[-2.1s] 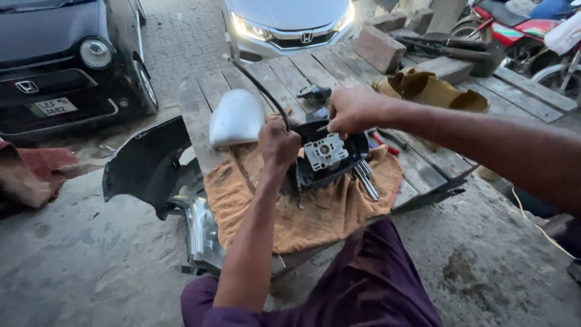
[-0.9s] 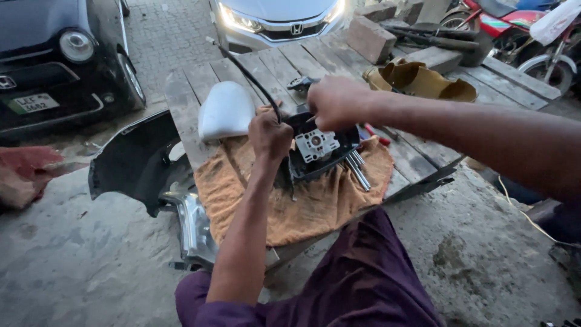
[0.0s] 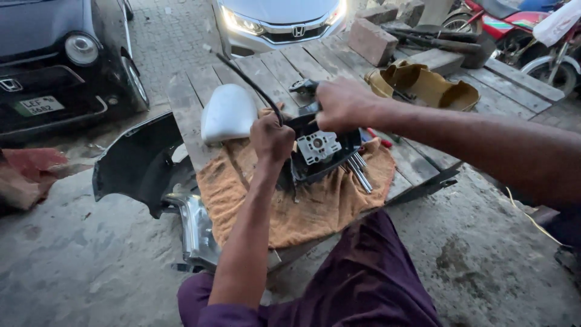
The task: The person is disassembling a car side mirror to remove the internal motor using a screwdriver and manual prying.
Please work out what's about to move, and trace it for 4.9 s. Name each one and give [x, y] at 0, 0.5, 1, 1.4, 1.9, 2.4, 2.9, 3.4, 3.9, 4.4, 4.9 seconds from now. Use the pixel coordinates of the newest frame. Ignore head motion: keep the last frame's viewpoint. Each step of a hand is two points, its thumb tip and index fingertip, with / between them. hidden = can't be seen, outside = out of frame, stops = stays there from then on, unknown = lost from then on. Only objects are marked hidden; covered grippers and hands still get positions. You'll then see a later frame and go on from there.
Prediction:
right hand: [324, 122]/[327, 119] [323, 123]/[321, 123] [339, 122]/[333, 123] [335, 123]/[332, 124] [324, 120]/[317, 122] [322, 120]/[330, 129] [319, 126]/[320, 126] [319, 116]/[320, 119] [313, 116]/[321, 120] [315, 117]/[311, 121] [314, 119]/[317, 119]

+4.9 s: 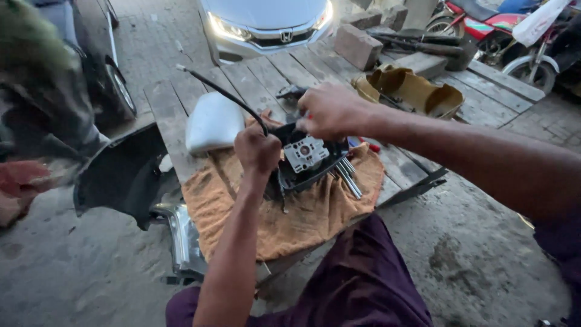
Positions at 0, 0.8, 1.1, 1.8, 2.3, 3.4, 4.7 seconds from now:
screwdriver: [304, 124] [305, 129] [306, 129] [311, 134] [286, 132] [350, 99] [345, 155]
left hand: [264, 144]/[272, 139] [265, 143]/[271, 145] [266, 141]/[273, 141] [264, 139]/[269, 140] [265, 136]/[271, 135] [261, 141]/[261, 148] [261, 139]/[268, 140]
right hand: [299, 128]/[303, 128] [309, 134]/[317, 137] [309, 132]/[321, 136] [303, 148]/[307, 140] [287, 136]/[297, 139] [349, 112]/[349, 108] [353, 158]/[349, 158]

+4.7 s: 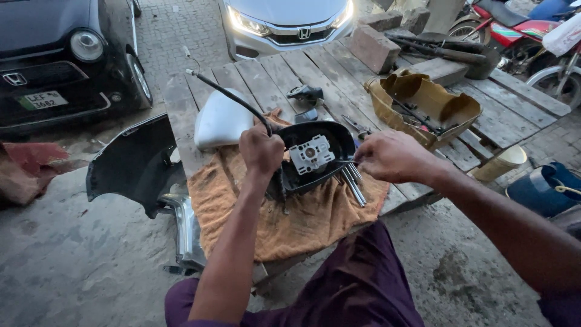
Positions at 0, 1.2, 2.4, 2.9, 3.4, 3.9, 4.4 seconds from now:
right hand: [359, 166]/[356, 164] [357, 165]/[358, 160] [365, 170]/[361, 168] [367, 166]/[362, 166] [345, 166]/[351, 163] [352, 157]/[354, 158] [351, 162]/[352, 166]

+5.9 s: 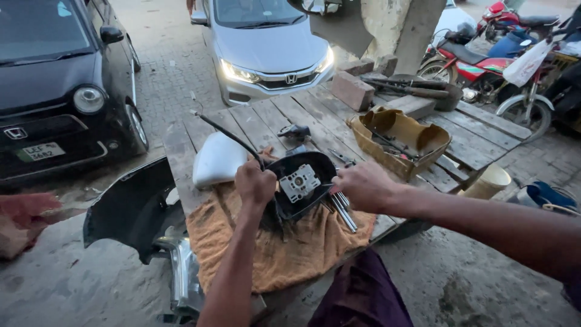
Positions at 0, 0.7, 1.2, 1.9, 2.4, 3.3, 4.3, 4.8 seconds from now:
screwdriver: [335, 183] [337, 182] [337, 183] [338, 185] [341, 185] [342, 187] stops
left hand: [263, 175]/[266, 178] [261, 175]/[262, 180] [261, 174]/[266, 178] [286, 167]/[281, 166] [284, 167]/[283, 168] stops
right hand: [353, 196]/[344, 189] [340, 184]/[350, 193] [342, 193]/[333, 182] [340, 189]/[336, 190] [346, 184]/[336, 185] [344, 196]/[343, 196] [350, 205]/[350, 200] [347, 199]/[350, 194]

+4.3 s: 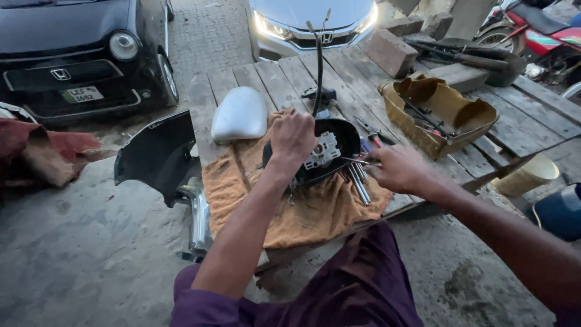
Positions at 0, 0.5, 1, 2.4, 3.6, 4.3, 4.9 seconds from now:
black side mirror housing with motor and cable: [318, 152] [321, 151] [320, 149] [322, 151] [319, 129] [288, 141] [277, 138]
screwdriver: [363, 162] [362, 159] [351, 152] [391, 112] hidden hidden hidden
left hand: [302, 126]/[303, 134] [303, 126]/[304, 131] [305, 127]/[303, 133] [306, 127]/[304, 133] [305, 114]/[297, 122] [303, 108]/[298, 108] [272, 107]/[270, 110]
right hand: [366, 175]/[367, 171] [364, 169]/[369, 165] [348, 157]/[349, 151] [377, 115]/[381, 117] [312, 149]/[332, 120] [310, 156]/[305, 115] [309, 143]/[323, 111]

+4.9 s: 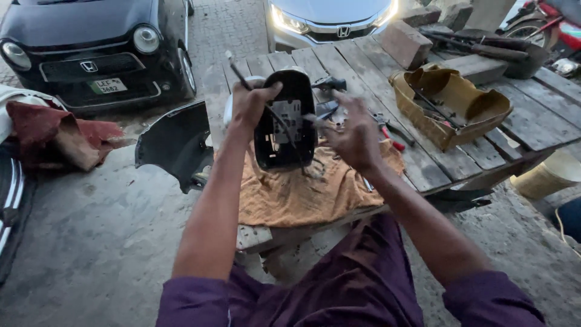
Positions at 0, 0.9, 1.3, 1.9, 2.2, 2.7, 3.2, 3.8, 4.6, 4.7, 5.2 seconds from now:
black side mirror housing with motor and cable: [285, 120] [287, 141] [284, 138] [284, 139] [284, 138] [285, 140] stops
screwdriver: hidden [350, 126] [339, 138] [337, 142] [335, 140] [334, 139] [339, 124] [327, 128] [332, 123] [332, 125] [338, 125]
left hand: [281, 88]/[279, 92] [265, 120]/[266, 118] [267, 119]/[265, 115] [267, 118]/[266, 114] [267, 117]/[265, 115] [265, 120]/[264, 116] [267, 120]/[266, 117] [268, 120]/[267, 118] [269, 121]/[267, 121] [270, 121]/[267, 120] [276, 119]/[272, 121]
right hand: [314, 123]/[328, 93] [351, 144]/[341, 129] [347, 148]/[342, 135] [348, 136]/[347, 145] [344, 141]/[345, 145] [335, 142]/[338, 145] [360, 90]/[351, 105] [355, 84]/[357, 110] [361, 78]/[359, 105] [358, 84]/[363, 106] [348, 119]/[347, 120]

